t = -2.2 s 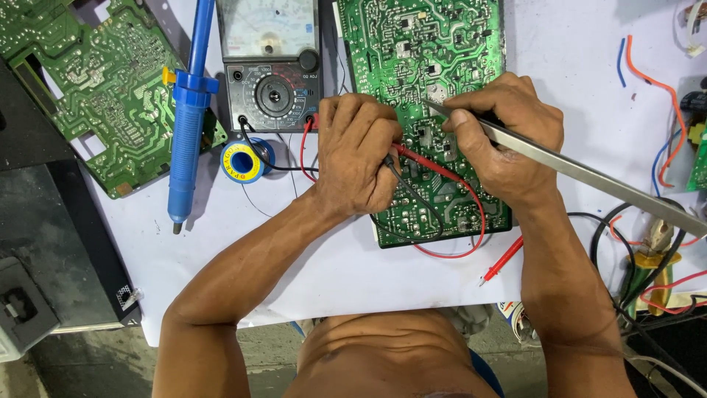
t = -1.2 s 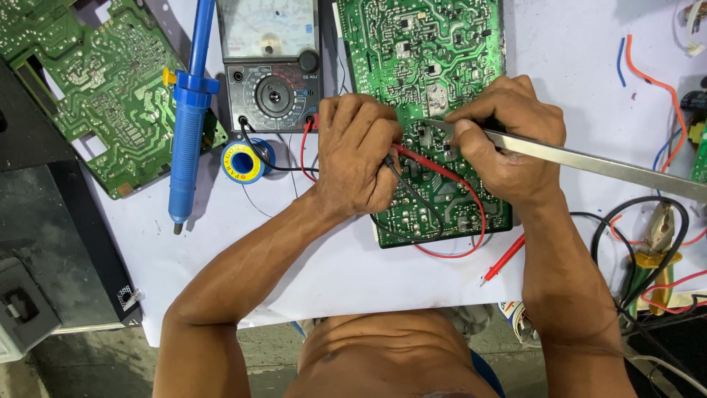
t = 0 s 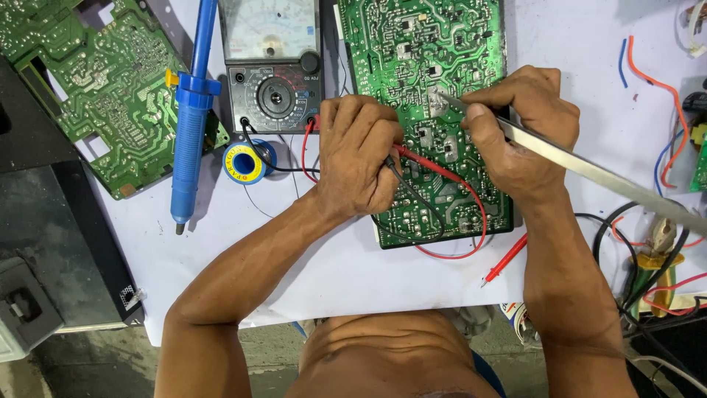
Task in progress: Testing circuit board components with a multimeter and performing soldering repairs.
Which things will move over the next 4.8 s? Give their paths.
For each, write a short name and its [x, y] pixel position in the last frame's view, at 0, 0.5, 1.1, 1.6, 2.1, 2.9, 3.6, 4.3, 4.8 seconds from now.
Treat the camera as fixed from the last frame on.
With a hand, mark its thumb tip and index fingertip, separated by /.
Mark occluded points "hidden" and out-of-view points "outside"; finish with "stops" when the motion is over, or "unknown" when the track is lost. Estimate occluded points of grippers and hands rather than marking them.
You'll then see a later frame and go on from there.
long metal tweezers: [574, 164] [582, 170] [577, 165] [575, 153] [567, 151] [558, 150] [549, 163] [580, 92] [563, 100]
right hand: [474, 103]/[470, 104] [481, 102]/[475, 101] [488, 97]/[482, 92] [476, 86]/[476, 78] [474, 85]/[477, 74] [470, 84]/[473, 73] [462, 91]/[469, 71] [461, 57]/[459, 49] [461, 57]/[459, 52]

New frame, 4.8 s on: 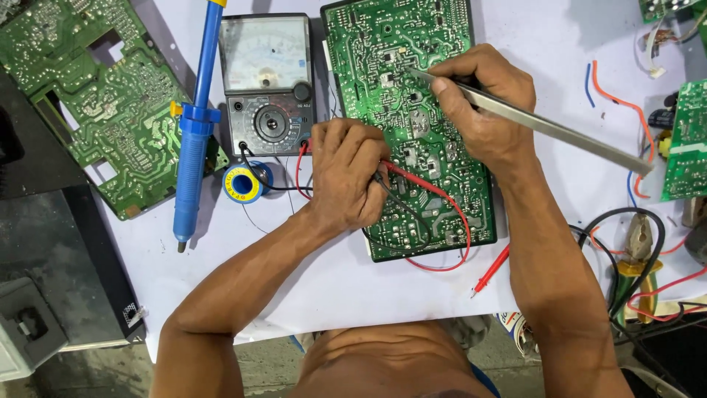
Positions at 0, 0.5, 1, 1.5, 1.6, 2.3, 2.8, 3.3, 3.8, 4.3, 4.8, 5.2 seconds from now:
long metal tweezers: [530, 121] [533, 122] [533, 119] [528, 121] [532, 120] [538, 121] [535, 121] [536, 119] [547, 118] [546, 125] [549, 119] [543, 118]
right hand: [437, 84]/[436, 79] [441, 81]/[437, 76] [433, 82]/[432, 73] [435, 82]/[433, 72] [435, 80]/[433, 73] [440, 80]/[438, 75] [433, 86]/[431, 80] [430, 89]/[426, 83] [440, 91]/[433, 90] [440, 97]/[436, 98] [445, 98]/[441, 101] [435, 104]/[433, 102]

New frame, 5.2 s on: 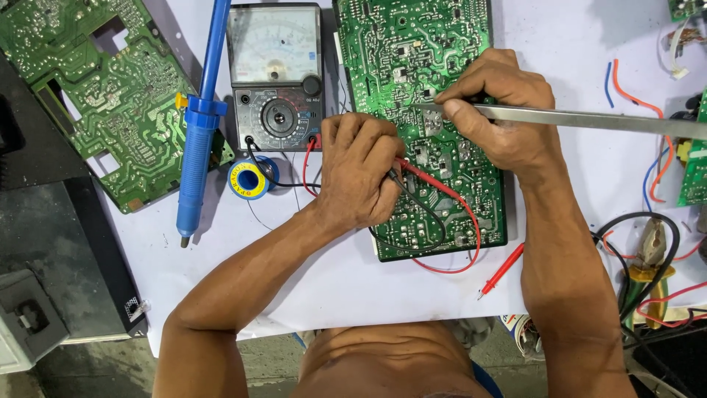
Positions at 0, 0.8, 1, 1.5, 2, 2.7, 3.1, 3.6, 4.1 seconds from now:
long metal tweezers: [562, 118] [562, 113] [563, 113] [548, 125] [556, 121] [558, 117] [553, 127] [539, 135] [533, 136]
right hand: [449, 102]/[446, 99] [437, 100]/[438, 96] [437, 102]/[437, 98] [435, 109]/[432, 103] [437, 113]/[435, 109] [438, 114]/[438, 110] [427, 115]/[429, 108] [422, 120]/[422, 112] [420, 123]/[419, 111]

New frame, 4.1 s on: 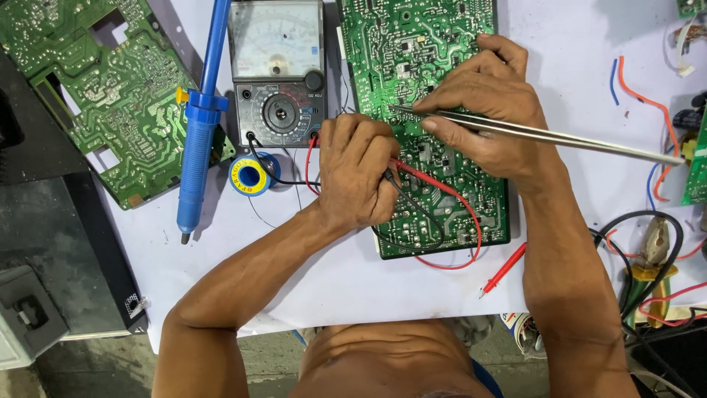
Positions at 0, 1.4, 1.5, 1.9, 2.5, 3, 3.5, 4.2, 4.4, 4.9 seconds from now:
long metal tweezers: [536, 134] [561, 121] [558, 123] [562, 122] [566, 118] [567, 116] [552, 122] stops
right hand: [422, 120]/[421, 108] [442, 109]/[445, 114] [442, 111]/[444, 117] [443, 109]/[445, 114] [447, 112]/[452, 118] [446, 107]/[450, 112] [429, 115]/[430, 111] [433, 113]/[434, 114] [427, 119]/[428, 115] [440, 111]/[440, 114]

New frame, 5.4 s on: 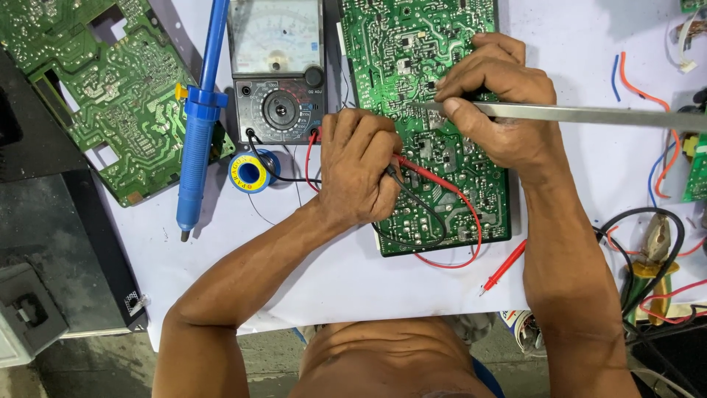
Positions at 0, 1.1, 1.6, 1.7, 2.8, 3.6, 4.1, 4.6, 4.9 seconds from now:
right hand: [443, 106]/[445, 109] [450, 104]/[449, 107] [451, 104]/[450, 107] [452, 105]/[452, 108] [460, 104]/[460, 106] [452, 92]/[454, 91] stops

